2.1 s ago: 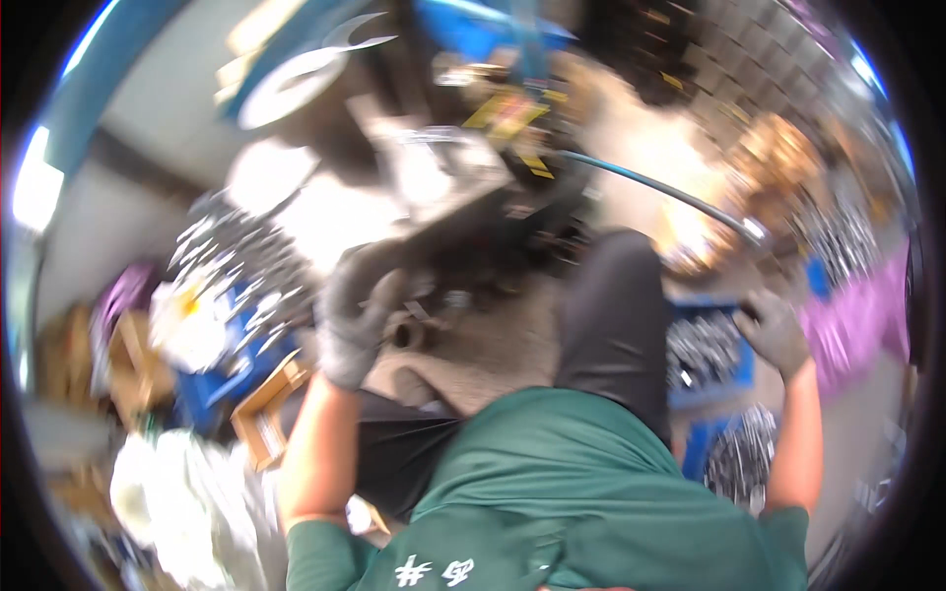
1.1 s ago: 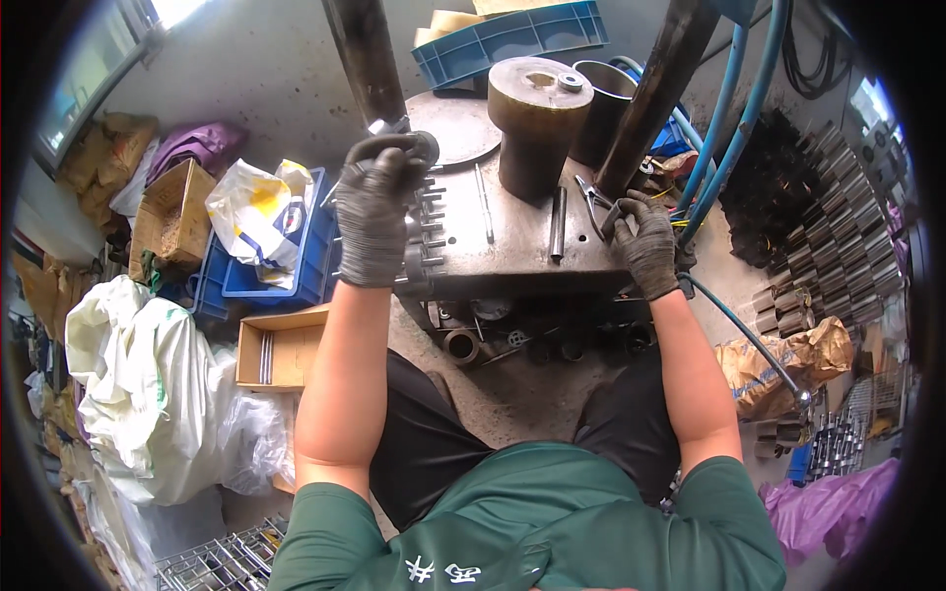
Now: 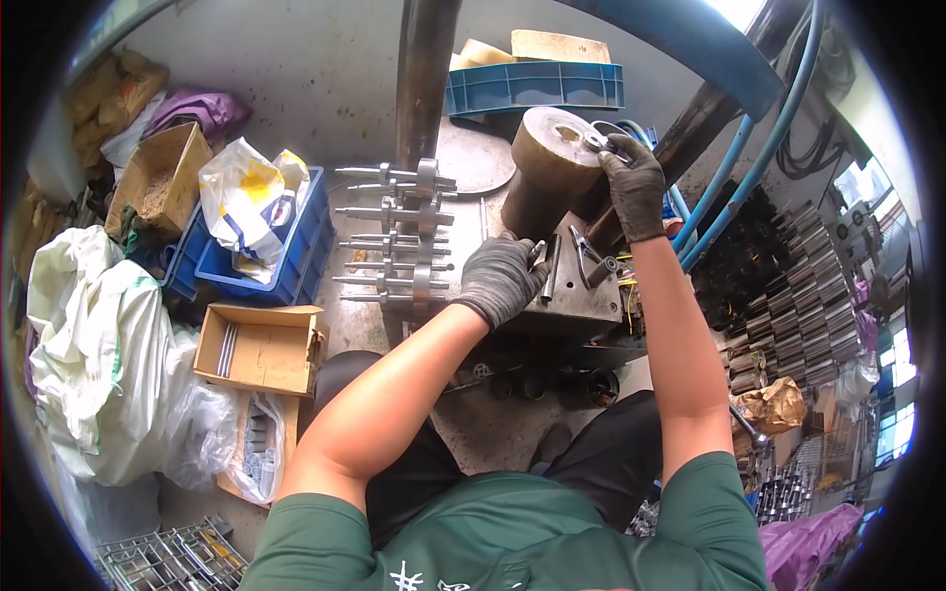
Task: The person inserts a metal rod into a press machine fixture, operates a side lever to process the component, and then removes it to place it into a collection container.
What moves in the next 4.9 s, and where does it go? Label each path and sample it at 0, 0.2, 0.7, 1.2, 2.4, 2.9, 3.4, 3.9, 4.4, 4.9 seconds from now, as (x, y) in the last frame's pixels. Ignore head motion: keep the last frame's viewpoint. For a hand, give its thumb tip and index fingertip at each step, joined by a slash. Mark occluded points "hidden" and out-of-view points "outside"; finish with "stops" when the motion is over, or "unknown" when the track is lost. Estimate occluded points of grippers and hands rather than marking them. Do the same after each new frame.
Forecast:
metal rotor shaft: (534, 257) (535, 264) (504, 272) (560, 176) (583, 98) (590, 101) (597, 102) stops
blue lever with ball knob: (736, 411) (736, 411) (736, 411) (736, 411) (736, 411) (698, 383) (688, 387) (693, 387) (730, 357) (699, 373)
left hand: (546, 267)/(527, 261) (548, 272)/(529, 270) (525, 260)/(509, 273) (578, 192)/(562, 158) (598, 121)/(590, 89) (605, 122)/(596, 92) (610, 123)/(601, 94) (611, 124)/(600, 90) (617, 125)/(606, 113) (610, 119)/(598, 109)
right hand: (601, 154)/(604, 139) (592, 141)/(594, 132) (588, 284)/(598, 285) (525, 379)/(524, 372) (622, 422)/(620, 400) (692, 450)/(697, 439) (682, 466)/(681, 456) (686, 461)/(687, 449) (785, 342)/(794, 322) (715, 443)/(714, 422)

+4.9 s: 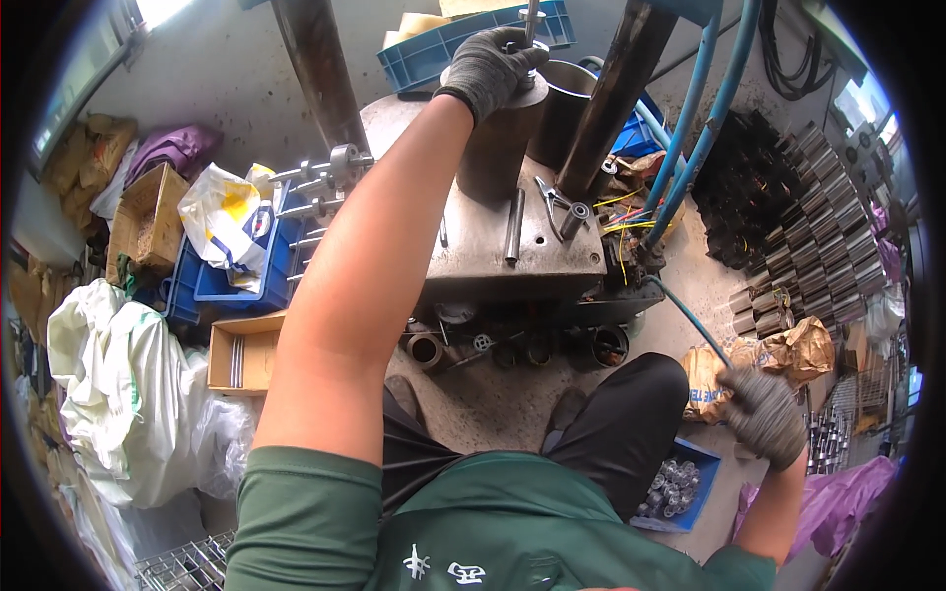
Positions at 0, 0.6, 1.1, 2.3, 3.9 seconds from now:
metal rotor shaft: (528, 47) (530, 44) (531, 44) (527, 43) (710, 434)
blue lever with ball knob: (701, 327) (698, 340) (699, 342) (734, 252) (733, 352)
left hand: (546, 54)/(535, 48) (546, 55)/(538, 49) (549, 57)/(538, 51) (546, 53)/(535, 48) (505, 238)/(509, 216)
right hand: (727, 408)/(725, 382) (705, 424)/(709, 407) (706, 427)/(704, 409) (797, 163)/(800, 145) (705, 441)/(708, 424)

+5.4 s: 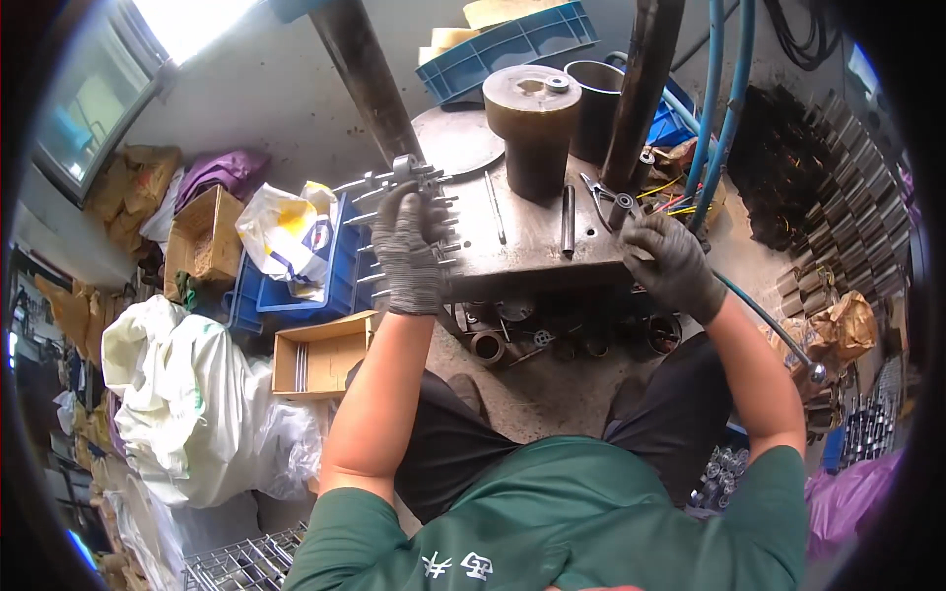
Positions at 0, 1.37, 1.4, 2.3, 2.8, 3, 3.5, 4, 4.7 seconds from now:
metal rotor shaft: (405, 177) (567, 227) (567, 225) (533, 223) (498, 145) (517, 55) (540, 47) (541, 42) (556, 45)
blue lever with ball knob: (769, 316) (769, 316) (769, 316) (769, 316) (769, 316) (769, 316) (769, 316) (769, 316) (740, 320)
small metal bushing: hidden (633, 178) (630, 170) (560, 78) (560, 78) (560, 78) hidden hidden hidden
left hand: (415, 195)/(420, 184) (568, 228)/(566, 218) (569, 225)/(565, 217) (547, 201)/(542, 225) (513, 157)/(501, 133) (538, 77)/(525, 50) (555, 66)/(549, 40) (564, 63)/(550, 39) (576, 65)/(558, 39)
right hand: (634, 253)/(635, 236) (642, 184)/(641, 174) (638, 173)/(638, 162) (606, 138)/(612, 132) (565, 304)/(565, 296) (556, 303)/(553, 298) (560, 319)/(557, 311) (615, 340)/(606, 316) (741, 403)/(748, 398)

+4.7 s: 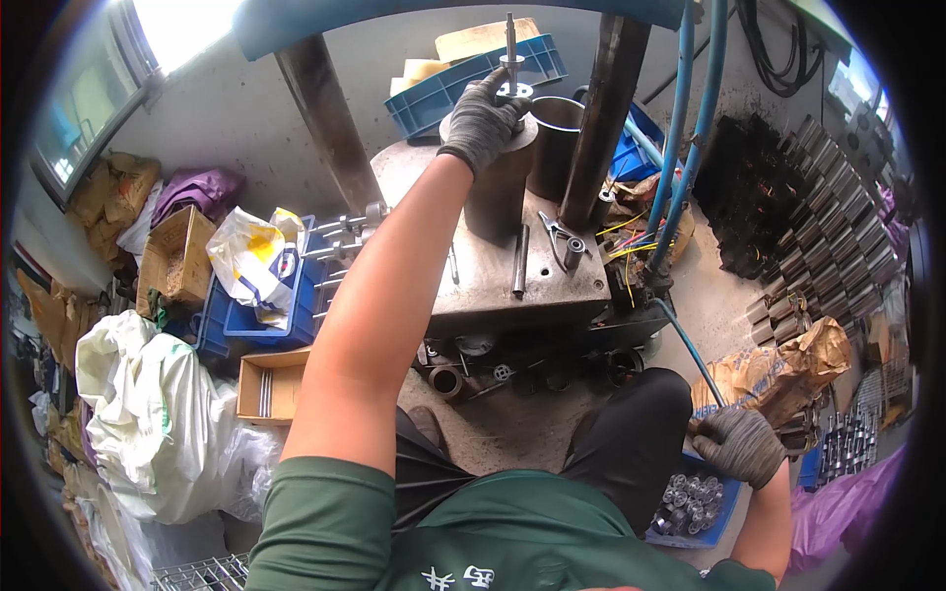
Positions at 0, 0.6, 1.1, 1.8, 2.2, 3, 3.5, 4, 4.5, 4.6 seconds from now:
blue lever with ball knob: (695, 355) (693, 356) (699, 356) (699, 355) (725, 319) (696, 360) (700, 352) (701, 358) (702, 350) (701, 344)
left hand: (531, 104)/(515, 76) (532, 105)/(517, 78) (532, 100)/(520, 76) (530, 96)/(518, 75) (528, 89)/(527, 85) stops
right hand: (695, 438)/(704, 431) (696, 440)/(702, 434) (704, 439)/(708, 425) (710, 435)/(711, 417) (784, 307)/(787, 288) (706, 454)/(706, 444) (717, 433)/(713, 415) (714, 444)/(709, 428) (721, 427)/(722, 406) (729, 413)/(730, 392)

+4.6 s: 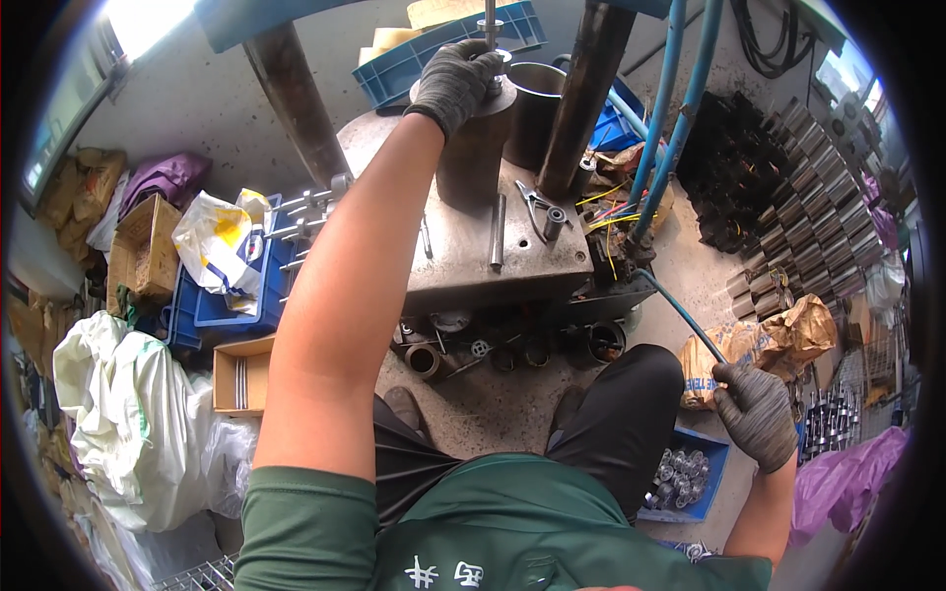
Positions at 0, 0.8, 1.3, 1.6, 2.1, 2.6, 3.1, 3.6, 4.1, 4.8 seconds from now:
metal rotor shaft: (492, 53) (489, 48) (530, 257) (563, 356) (716, 455) (772, 588) hidden hidden hidden hidden
metal rotor shaft: hidden hidden hidden hidden hidden hidden hidden hidden (335, 201) (355, 215)
blue lever with ball knob: (690, 319) (715, 243) (701, 279) (715, 326) stops
left hand: (508, 55)/(504, 52) (507, 75)/(495, 48) (546, 303)/(561, 242) (583, 403)/(591, 340) (568, 416)/(585, 350) (553, 405)/(577, 360) (534, 390)/(555, 355) (537, 387)/(573, 359) (338, 224)/(335, 214) (343, 208)/(348, 203)
right hand: (723, 392)/(724, 371) (750, 146)/(754, 139) (759, 250)/(770, 225) (605, 425)/(659, 361) (701, 469)/(717, 453) (763, 588)/outside outside (786, 566)/(788, 563) (623, 384)/(619, 361) (557, 225)/(558, 211)

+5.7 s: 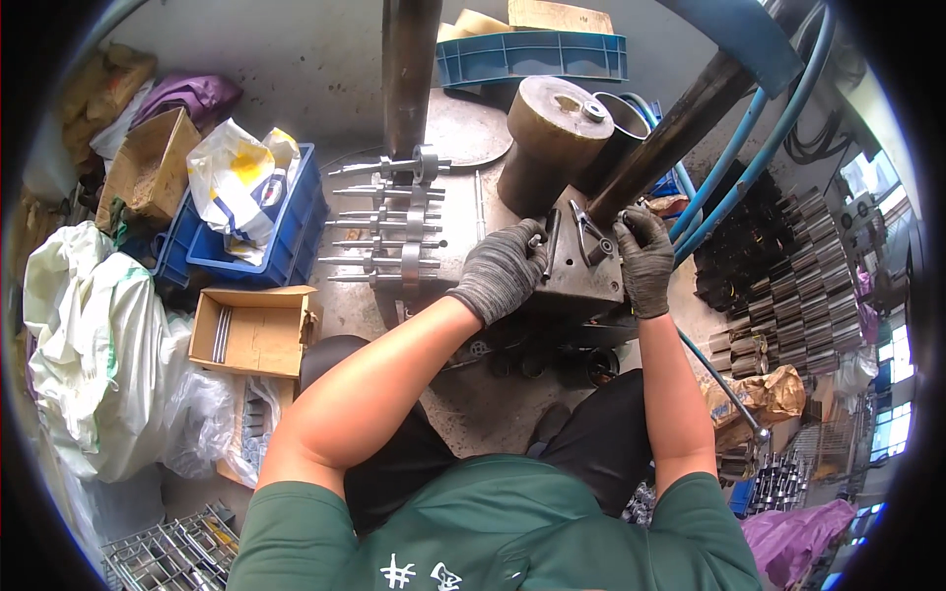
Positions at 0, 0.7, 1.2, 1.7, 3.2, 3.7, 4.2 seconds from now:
metal rotor shaft: (535, 241) (529, 230) (510, 233) (536, 190) (589, 61) stops
blue lever with ball knob: (720, 380) (720, 380) (720, 380) (720, 380) (707, 357) (686, 378) (679, 376)
small metal bushing: (622, 217) (592, 108) (599, 103) (599, 103) hidden hidden hidden
left hand: (543, 249)/(540, 236) (547, 238)/(526, 248) (522, 262)/(513, 245) (550, 222)/(552, 181) (604, 83)/(594, 53) stops
right hand: (618, 227)/(625, 214) (590, 108)/(593, 97) (605, 159)/(612, 144) (525, 343)/(530, 331) (712, 409)/(720, 378) (685, 460)/(685, 445) (679, 462)/(679, 453)

